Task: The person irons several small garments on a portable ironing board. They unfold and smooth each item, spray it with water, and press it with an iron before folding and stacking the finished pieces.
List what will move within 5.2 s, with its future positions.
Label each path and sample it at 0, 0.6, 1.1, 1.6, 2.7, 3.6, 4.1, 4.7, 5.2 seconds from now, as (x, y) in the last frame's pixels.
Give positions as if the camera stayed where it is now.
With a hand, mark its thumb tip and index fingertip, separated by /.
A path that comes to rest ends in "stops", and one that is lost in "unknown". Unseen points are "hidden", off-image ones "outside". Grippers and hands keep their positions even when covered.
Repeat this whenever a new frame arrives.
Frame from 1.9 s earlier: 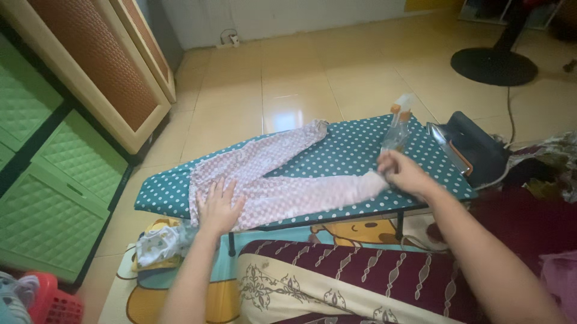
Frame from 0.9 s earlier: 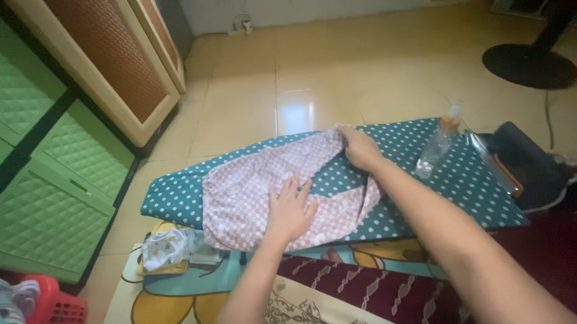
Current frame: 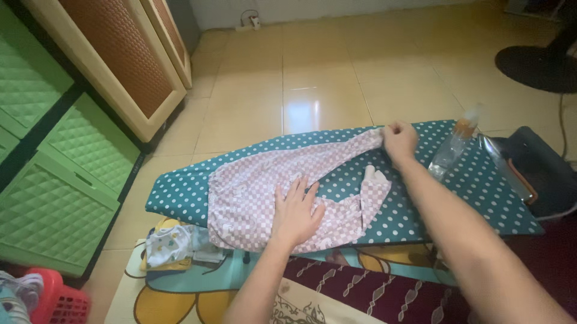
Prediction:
pink checkered pants: (287, 184) (286, 187) (289, 193) (296, 201) (304, 193) (311, 203) stops
clear spray bottle: (453, 147) (453, 147) (453, 147) (453, 147) (453, 147) (475, 180) (412, 189) (445, 200) (449, 141)
left hand: (322, 206)/(314, 183) (323, 209)/(314, 185) (323, 207)/(315, 185) (333, 203)/(325, 181) (352, 189)/(345, 170) (266, 198)/(249, 175) (209, 191)/(211, 172) (211, 189)/(212, 171) (351, 193)/(356, 179)
right hand: (384, 131)/(389, 136) (387, 126)/(380, 121) (374, 189)/(379, 178) (417, 205)/(407, 192) (407, 186)/(407, 172) (432, 165)/(421, 148) (362, 172)/(355, 161) (390, 192)/(385, 182) (433, 111)/(448, 100)

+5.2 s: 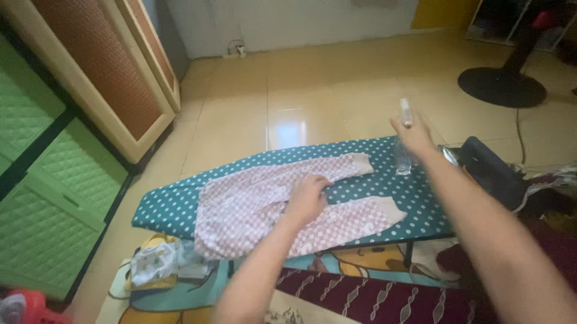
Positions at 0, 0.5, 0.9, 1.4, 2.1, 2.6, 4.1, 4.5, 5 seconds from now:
pink checkered pants: (281, 202) (281, 204) (281, 206) (282, 202) (290, 198) (295, 200) (286, 200) stops
dark clothes iron: (487, 171) (487, 171) (487, 171) (487, 171) (473, 170) (505, 168) (369, 203) (408, 198) (434, 207)
left hand: (324, 196)/(327, 183) (331, 177)/(337, 174) (334, 185)/(327, 166) (382, 207)/(371, 175) (317, 200)/(309, 192) (311, 200)/(311, 196) (256, 213)/(254, 193) (256, 212)/(254, 192) (340, 233)/(344, 210)
right hand: (390, 119)/(403, 110) (383, 167)/(384, 151) (350, 186)/(355, 164) (446, 144)/(450, 131) (470, 154)/(479, 148) (507, 142)/(507, 135) (339, 191)/(354, 184) (381, 183)/(398, 178) (399, 182)/(427, 182)

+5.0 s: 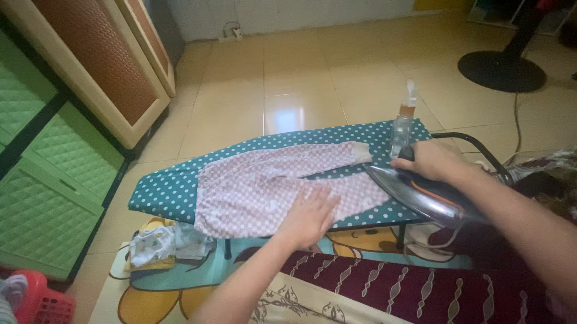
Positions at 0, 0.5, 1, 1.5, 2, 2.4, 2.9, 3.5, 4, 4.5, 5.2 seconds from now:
pink checkered pants: (284, 183) (284, 183) (284, 183) (284, 183) (284, 183) (277, 187) (292, 192) (288, 193) stops
dark clothes iron: (426, 191) (326, 173) (370, 160) (327, 186) (287, 211) (326, 163) (312, 156) (304, 172) (338, 167) (390, 170) (481, 162)
left hand: (333, 217)/(337, 194) (261, 189)/(246, 168) (262, 192)/(246, 167) (224, 186)/(226, 173) (217, 179)/(217, 165) (264, 180)/(264, 168) (236, 185)/(239, 171) (221, 190)/(211, 173) (281, 179)/(271, 160) (282, 177)/(269, 157) (371, 166)/(367, 143)
right hand: (392, 166)/(420, 166) (299, 161)/(315, 153) (353, 134)/(364, 129) (296, 171)/(315, 163) (261, 209)/(269, 194) (300, 145)/(314, 139) (287, 145)/(300, 131) (278, 158)/(292, 151) (317, 149)/(332, 145) (362, 148)/(384, 148) (468, 132)/(490, 133)

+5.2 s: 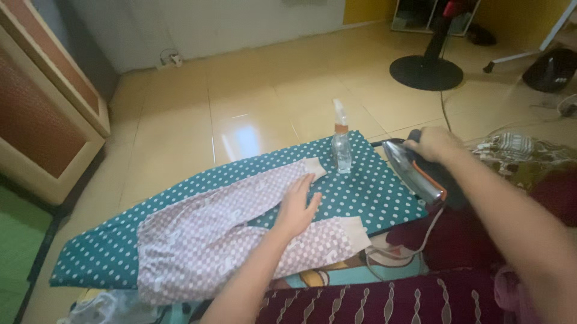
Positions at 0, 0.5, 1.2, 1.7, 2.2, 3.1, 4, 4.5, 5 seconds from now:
pink checkered pants: (242, 228) (242, 228) (242, 228) (239, 238) (231, 236) (234, 230) (288, 224) (281, 230) (281, 230)
dark clothes iron: (422, 171) (412, 170) (410, 169) (425, 179) (425, 179) (425, 179) (425, 179) (422, 162) (343, 244)
left hand: (318, 196)/(311, 173) (348, 167)/(330, 147) (316, 193)/(305, 167) (221, 301)/(208, 287) outside/(138, 313) (210, 270)/(199, 241) (276, 255)/(268, 228) (277, 255)/(262, 229) (234, 258)/(217, 239)
right hand: (405, 145)/(424, 143) (397, 147)/(414, 146) (396, 146)/(412, 143) (369, 230)/(365, 204) (359, 249)/(349, 245) (277, 220)/(272, 197) (385, 152)/(398, 140) (423, 140)/(431, 130) (310, 213)/(324, 188)

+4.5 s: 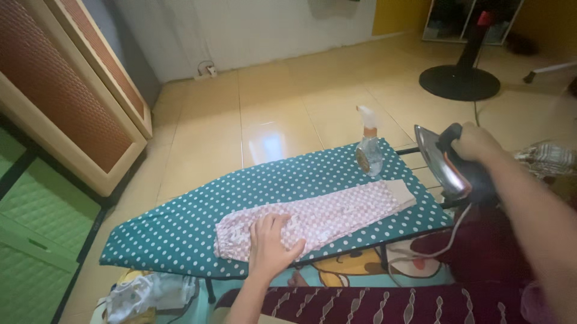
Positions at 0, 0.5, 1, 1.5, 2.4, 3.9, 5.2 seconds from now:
dark clothes iron: (451, 164) (366, 224) (328, 223) (302, 241) (339, 220) (435, 169) (448, 175)
left hand: (302, 243)/(289, 218) (262, 243)/(248, 225) (258, 265)/(228, 226) (219, 257)/(204, 223) (267, 235)/(262, 207) (282, 231)/(272, 209) (225, 251)/(227, 242)
right hand: (453, 143)/(462, 133) (335, 203)/(349, 182) (299, 204)/(319, 196) (276, 233)/(288, 212) (309, 202)/(327, 194) (421, 144)/(441, 142) (402, 204)/(393, 195)

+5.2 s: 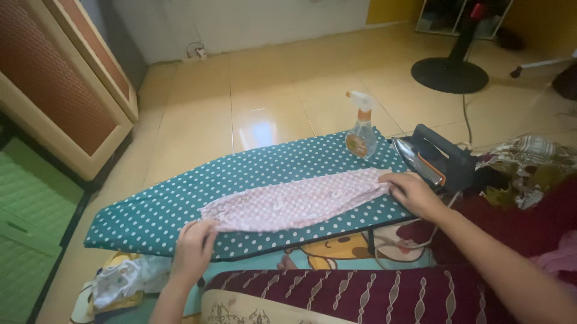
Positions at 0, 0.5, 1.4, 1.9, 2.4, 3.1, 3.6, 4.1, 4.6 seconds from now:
dark clothes iron: (433, 160) (433, 160) (442, 158) (323, 216) (298, 215) (365, 190) (391, 197) (413, 196) (431, 179)
left hand: (214, 232)/(216, 223) (219, 208)/(214, 193) (309, 203)/(306, 185) (220, 231)/(225, 220) (210, 238)/(212, 219) (211, 239)/(212, 218) (305, 207)/(293, 186) stops
right hand: (389, 189)/(381, 180) (407, 148)/(404, 136) (443, 139)/(441, 130) (297, 211)/(309, 195) (274, 213)/(285, 197) (332, 173)/(349, 170) (365, 176)/(386, 173) (393, 169)/(409, 164) (411, 155)/(427, 153)

